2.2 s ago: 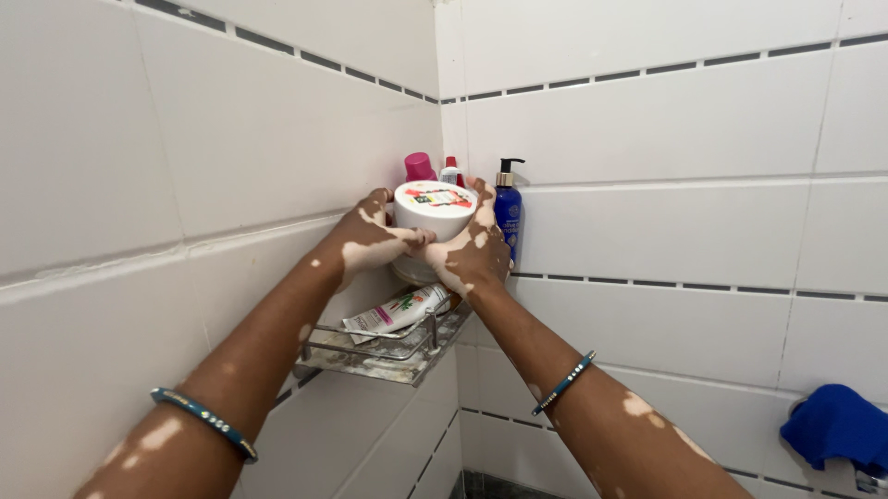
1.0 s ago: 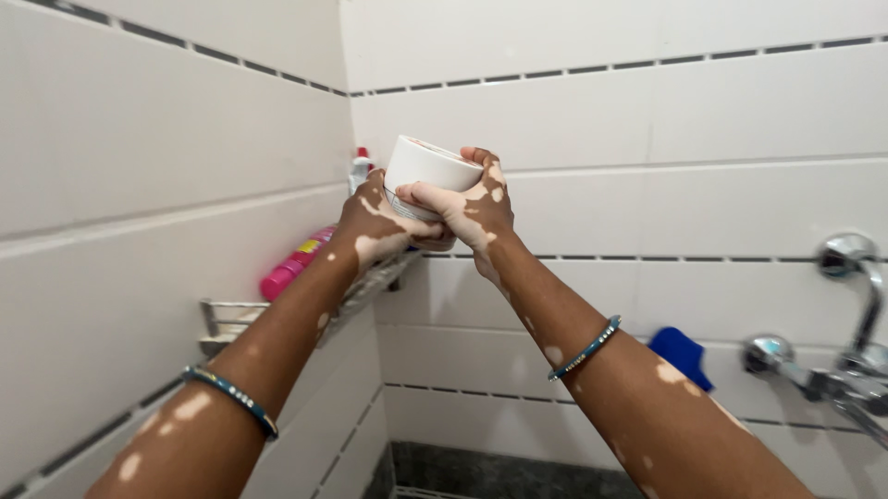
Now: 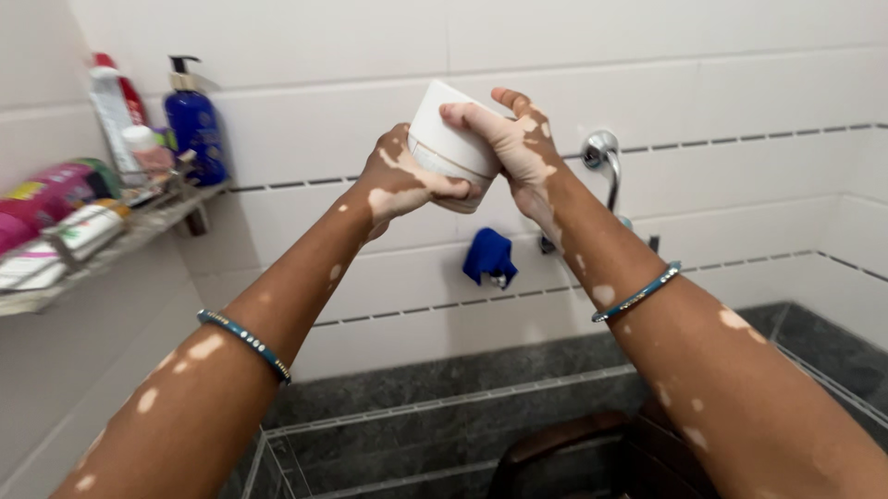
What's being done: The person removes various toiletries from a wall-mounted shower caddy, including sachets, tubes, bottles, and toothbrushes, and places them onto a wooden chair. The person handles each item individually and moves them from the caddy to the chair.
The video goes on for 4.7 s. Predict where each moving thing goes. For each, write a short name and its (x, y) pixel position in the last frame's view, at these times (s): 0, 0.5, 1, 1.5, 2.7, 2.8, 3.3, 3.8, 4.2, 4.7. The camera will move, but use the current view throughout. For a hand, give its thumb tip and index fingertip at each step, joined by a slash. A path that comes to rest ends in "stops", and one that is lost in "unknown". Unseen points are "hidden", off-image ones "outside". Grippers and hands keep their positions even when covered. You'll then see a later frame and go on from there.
white round jar with colorful lid label: (457, 137) (564, 212) (622, 290) (631, 391) (578, 483) (575, 484) (570, 497) outside outside (589, 491)
left hand: (470, 191)/(452, 150) (577, 256)/(544, 212) (619, 333)/(597, 280) (609, 417)/(608, 374) (567, 482)/(559, 472) (564, 483)/(556, 472) outside/(555, 484) outside/(551, 489) outside/(555, 489) (583, 466)/(589, 454)
right hand: (455, 112)/(496, 94) (564, 190)/(574, 194) (599, 286)/(643, 254) (610, 393)/(652, 371) (567, 490)/(590, 469) (564, 492)/(587, 470) outside/(584, 478) outside/(586, 481) outside/(591, 489) (604, 463)/(612, 448)

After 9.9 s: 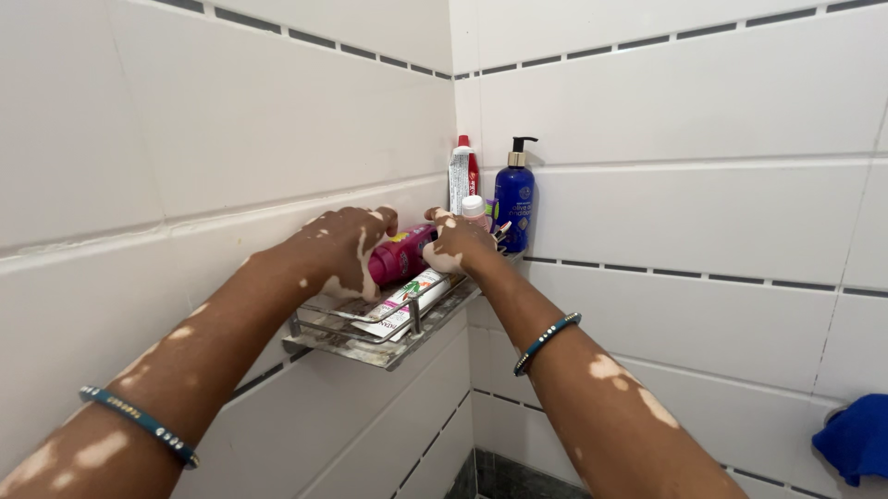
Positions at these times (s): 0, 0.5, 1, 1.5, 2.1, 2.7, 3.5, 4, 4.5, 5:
pink bottle: (404, 254) (408, 245) (422, 193) (518, 189) (798, 202) outside outside outside outside outside
left hand: (370, 298)/(392, 235) (371, 291)/(386, 239) (371, 220)/(384, 182) (450, 197)/(469, 159) (721, 185)/(729, 132) outside outside outside outside outside
right hand: (434, 249)/(432, 215) (444, 241)/(437, 211) (448, 222)/(469, 164) (516, 223)/(572, 160) (739, 248)/(843, 192) outside outside outside outside outside

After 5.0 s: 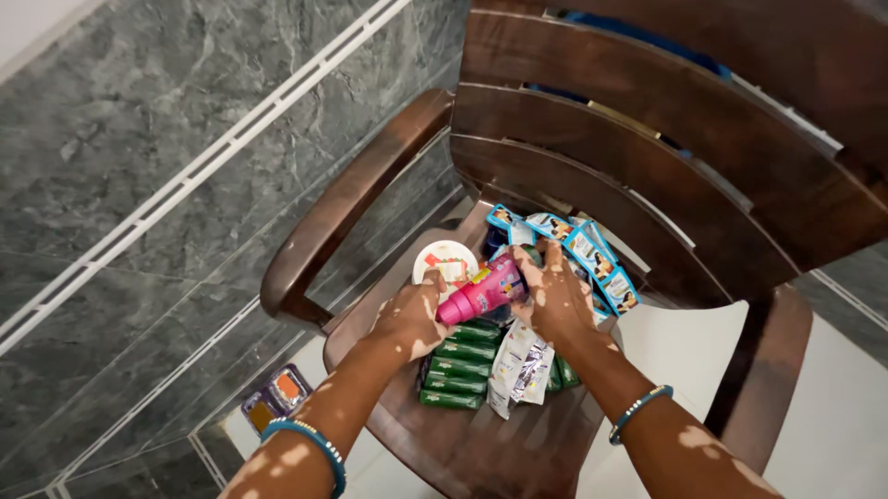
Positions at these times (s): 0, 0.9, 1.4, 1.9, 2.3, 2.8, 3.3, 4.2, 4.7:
pink bottle: (486, 288) (501, 315) stops
left hand: (451, 329)/(439, 285) (437, 299)/(429, 255) (404, 277)/(397, 213) unknown
right hand: (515, 306)/(514, 248) (495, 271)/(488, 227) (461, 180)/(428, 107) unknown

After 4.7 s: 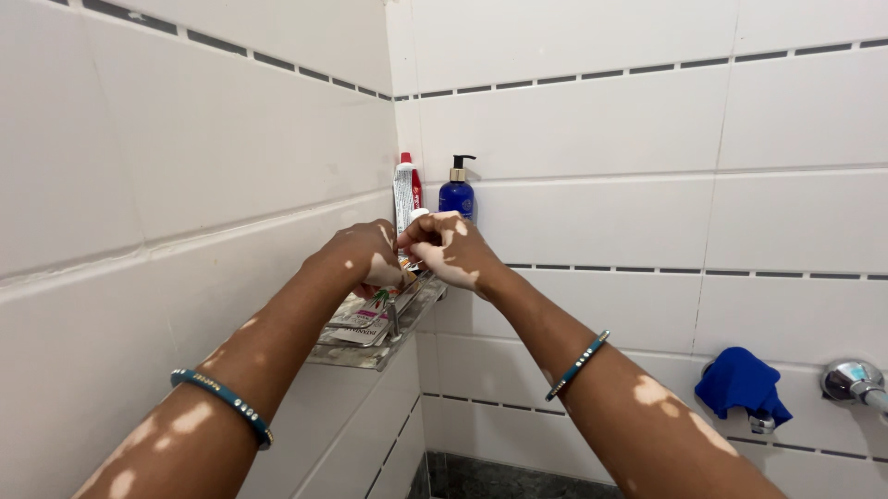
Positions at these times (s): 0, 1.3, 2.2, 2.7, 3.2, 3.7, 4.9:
white face wash tube with amber cap: (377, 299) (448, 204) (766, 265) outside outside outside outside
left hand: (403, 287)/(386, 262) (434, 215)/(451, 168) (761, 261)/(757, 238) outside outside outside outside
right hand: (413, 247)/(402, 249) (463, 215)/(464, 202) (755, 302)/(758, 298) outside outside outside outside

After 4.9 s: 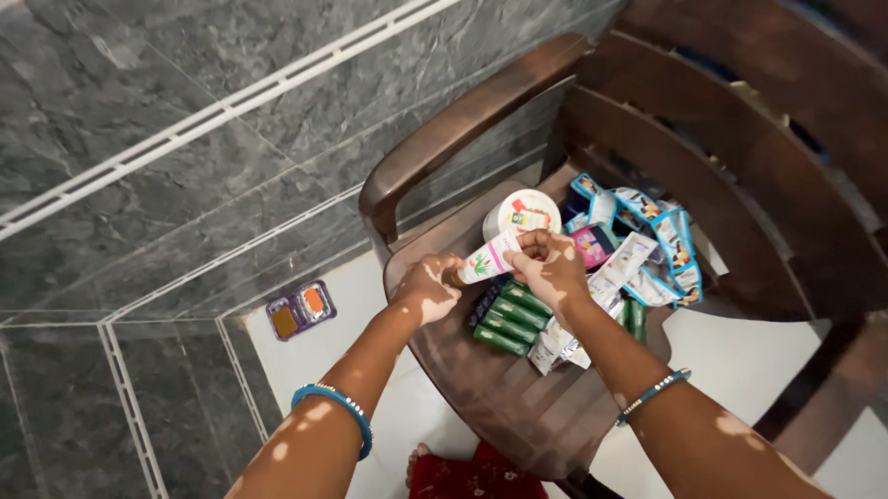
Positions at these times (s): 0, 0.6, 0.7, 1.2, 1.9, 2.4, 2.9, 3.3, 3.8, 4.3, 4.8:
left hand: (455, 291)/(459, 264) (456, 305)/(460, 269) (455, 304)/(459, 268) (437, 273)/(451, 258) (423, 188)/(440, 170) unknown
right hand: (508, 255)/(512, 250) (498, 260)/(503, 257) (502, 258)/(507, 255) (511, 240)/(508, 231) (516, 159)/(507, 151) unknown

